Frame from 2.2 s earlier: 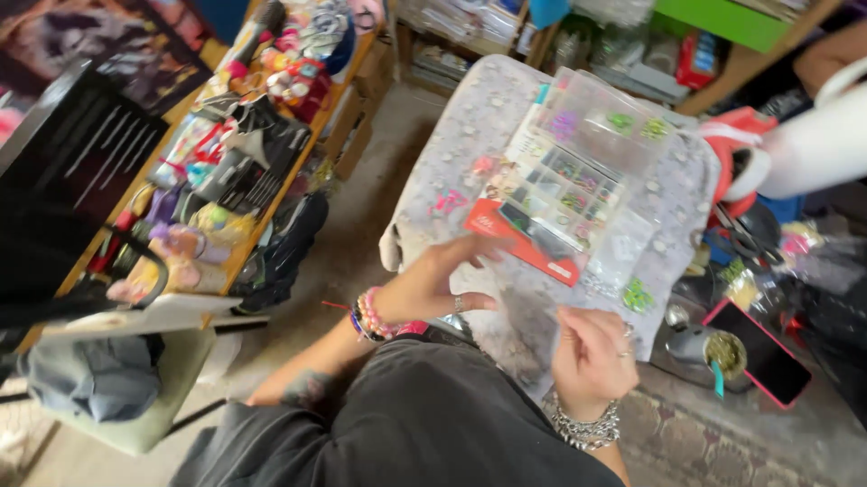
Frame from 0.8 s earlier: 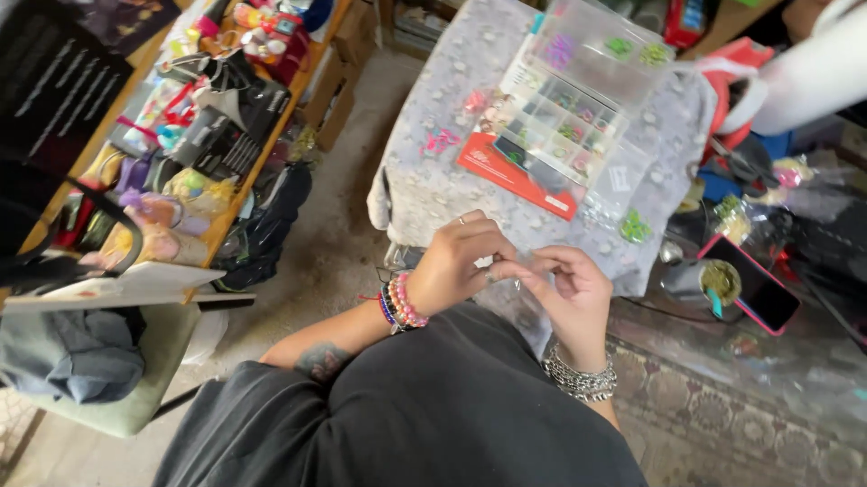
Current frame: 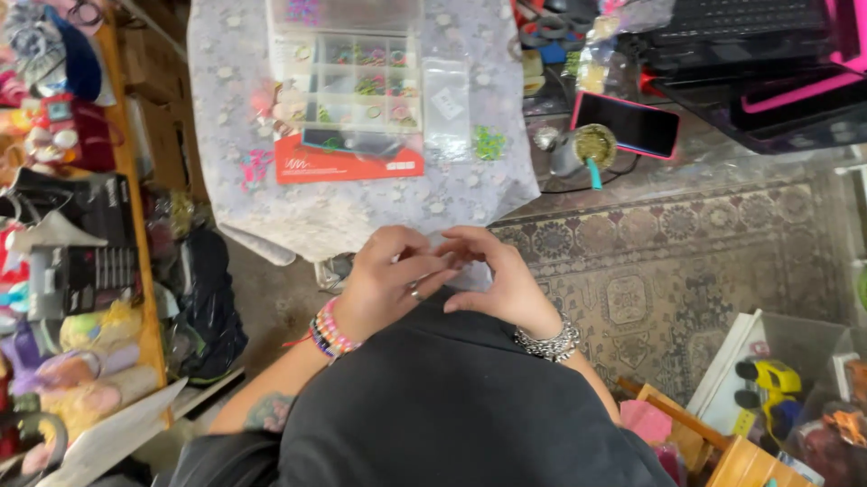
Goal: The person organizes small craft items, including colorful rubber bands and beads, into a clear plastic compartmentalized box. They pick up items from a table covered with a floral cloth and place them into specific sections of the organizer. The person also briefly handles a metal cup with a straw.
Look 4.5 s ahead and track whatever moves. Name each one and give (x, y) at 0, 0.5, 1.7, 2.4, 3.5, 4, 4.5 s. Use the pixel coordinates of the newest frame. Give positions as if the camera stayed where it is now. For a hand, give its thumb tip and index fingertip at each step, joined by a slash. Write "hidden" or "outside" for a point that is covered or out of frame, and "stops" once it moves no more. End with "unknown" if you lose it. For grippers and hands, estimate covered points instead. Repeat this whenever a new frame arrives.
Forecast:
small clear plastic bag: (458, 264) hidden (410, 255) hidden hidden hidden (359, 251)
left hand: (450, 268)/(440, 263) (440, 273)/(447, 272) (344, 258)/(339, 227) (386, 287)/(399, 277) (406, 272)/(406, 271) (364, 277)/(374, 281) (242, 189)/(237, 156)
right hand: (434, 310)/(442, 232) (443, 267)/(445, 273) (422, 281)/(415, 251) (393, 285)/(392, 260) (389, 239)/(410, 251) (385, 250)/(403, 273) (338, 248)/(367, 271)

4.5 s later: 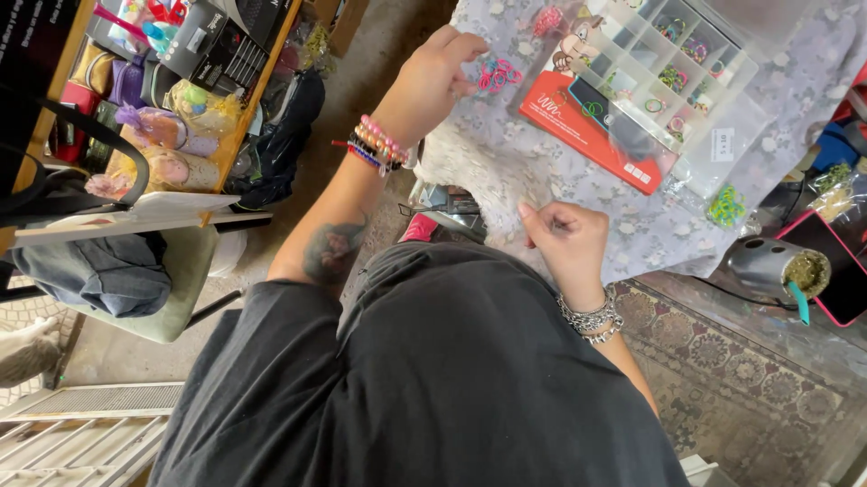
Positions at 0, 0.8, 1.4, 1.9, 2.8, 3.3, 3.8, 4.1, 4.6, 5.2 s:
small clear plastic bag: (539, 222) (527, 191) (538, 198) (565, 206) (613, 192) (589, 200) (587, 202) (579, 205) (584, 200) (612, 131)
bunch of pink and blue rings: (497, 76) (489, 72) (503, 68) (515, 64) (519, 44) (512, 51) (507, 66) (521, 64) (553, 60) (612, 52)
left hand: (459, 87)/(485, 55) (490, 92)/(500, 82) (508, 89)/(507, 84) (514, 76)/(516, 74) (527, 43)/(527, 43) (520, 56)/(522, 52) (505, 84)/(515, 35) (499, 71)/(524, 63) (501, 77)/(518, 74) (629, 72)/(622, 65)
right hand: (522, 205)/(533, 244) (511, 181)/(517, 216) (523, 183)/(526, 213) (543, 192)/(547, 224) (594, 176)/(593, 210) (573, 179)/(577, 213) (570, 186)/(574, 218) (566, 186)/(571, 220) (571, 181)/(575, 212) (597, 121)/(608, 162)

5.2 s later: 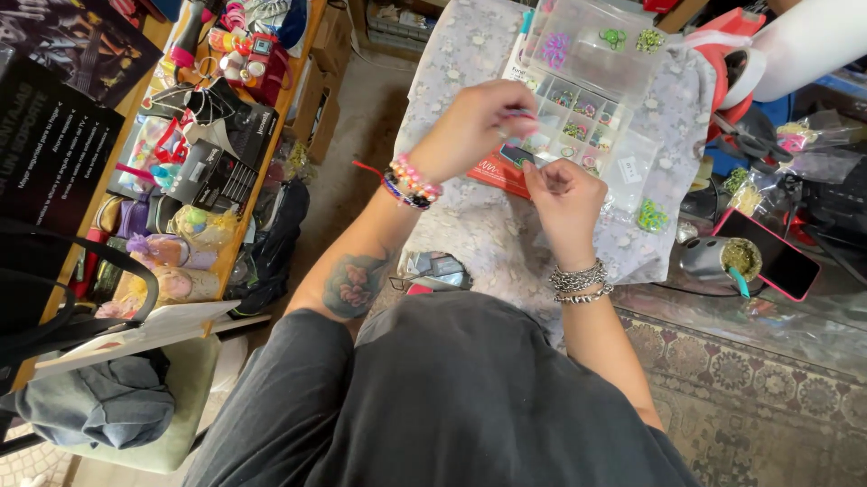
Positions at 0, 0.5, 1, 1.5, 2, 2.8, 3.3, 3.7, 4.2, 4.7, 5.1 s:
small clear plastic bag: (542, 170) (565, 167) (570, 169) (560, 170) (559, 171) (562, 177) (560, 175) (563, 181) stops
bunch of pink and blue rings: (516, 115) (595, 128) (590, 138) (569, 150) (566, 154) (568, 166) (576, 160) (580, 160) hidden hidden hidden
left hand: (536, 126)/(529, 122) (587, 133)/(591, 132) (581, 146)/(590, 139) (562, 158)/(560, 152) (563, 158)/(551, 141) (555, 157)/(556, 148) (550, 152)/(562, 154) (561, 149)/(570, 149) (556, 145)/(562, 149) (558, 150)/(567, 151) (553, 144)/(565, 146)
right hand: (529, 165)/(546, 194) (548, 167)/(550, 187) (554, 168)/(556, 186) (546, 175)/(562, 191) (547, 169)/(557, 185) (545, 173)/(558, 190) (540, 169)/(563, 195) (545, 172)/(561, 193) (545, 165)/(558, 187) (549, 173)/(563, 190) (547, 174)/(565, 192)

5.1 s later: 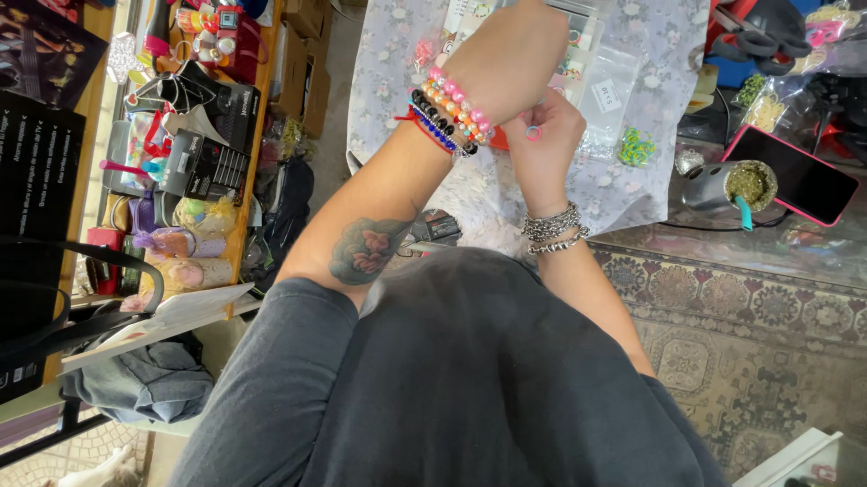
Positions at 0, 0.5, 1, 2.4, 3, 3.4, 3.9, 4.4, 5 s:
small clear plastic bag: (532, 123) (535, 113) (542, 123) (521, 162) (582, 224) (641, 324) (573, 388) (435, 437) hidden
bunch of pink and blue rings: hidden (542, 61) (396, 93) (405, 98) (405, 98) hidden hidden hidden hidden
left hand: (513, 76)/(523, 77) (535, 73)/(544, 70) (420, 91)/(415, 87) (500, 154)/(505, 163) (564, 230)/(574, 229) (638, 326)/(630, 331) (559, 424)/(557, 415) (415, 467)/(414, 461) (403, 452)/(399, 464)
right hand: (508, 112)/(528, 131) (512, 98)/(523, 120) (520, 99)/(522, 119) (518, 136)/(520, 168) (562, 204)/(567, 226) (619, 294)/(626, 310) (554, 340)/(573, 362) (429, 402)/(432, 418) (423, 418)/(421, 436)

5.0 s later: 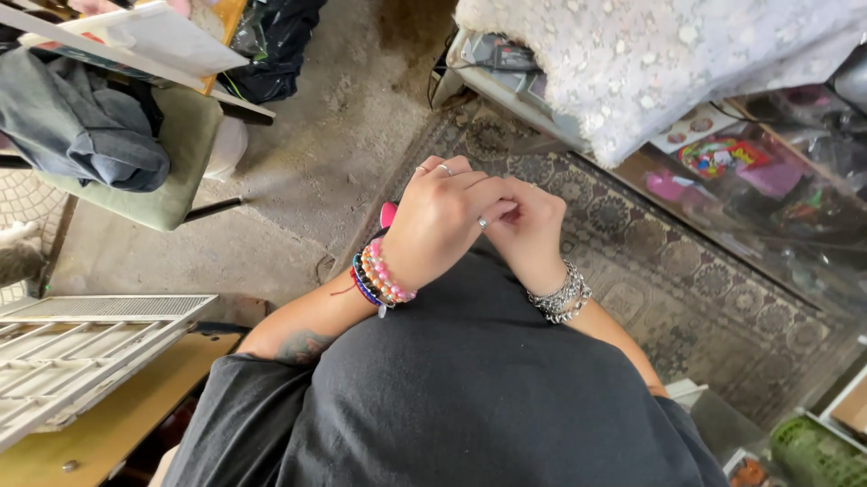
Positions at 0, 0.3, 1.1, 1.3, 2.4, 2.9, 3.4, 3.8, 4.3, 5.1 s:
small clear plastic bag: hidden hidden hidden hidden (450, 248) (441, 219) (426, 216) (425, 218) (424, 209) (516, 218)
left hand: (503, 196)/(489, 211) (479, 211)/(471, 218) (427, 220)/(420, 230) (425, 225)/(421, 238) (451, 232)/(454, 237) (438, 226)/(439, 220) (396, 278)/(395, 281) (390, 247)/(387, 245) (379, 242)/(379, 242) (455, 299)/(458, 296)
right hand: (494, 197)/(491, 211) (468, 216)/(472, 223) (431, 233)/(425, 242) (424, 249)/(422, 247) (430, 255)/(451, 251) (420, 217)/(445, 222) (415, 215)/(429, 222) (418, 220)/(425, 223) (417, 209)/(425, 213) (509, 211)/(511, 225)

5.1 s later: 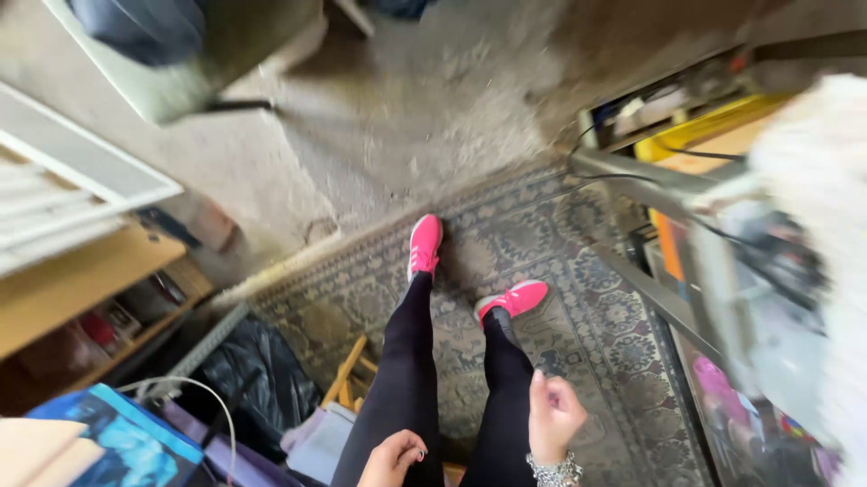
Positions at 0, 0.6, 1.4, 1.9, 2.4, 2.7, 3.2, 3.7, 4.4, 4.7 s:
small clear plastic bag: (550, 391) outside hidden hidden hidden hidden hidden hidden outside outside
single small ring: (423, 452) outside hidden hidden hidden hidden hidden hidden hidden hidden
left hand: (416, 452)/(422, 452) outside unknown
right hand: (540, 375)/(538, 398) outside unknown

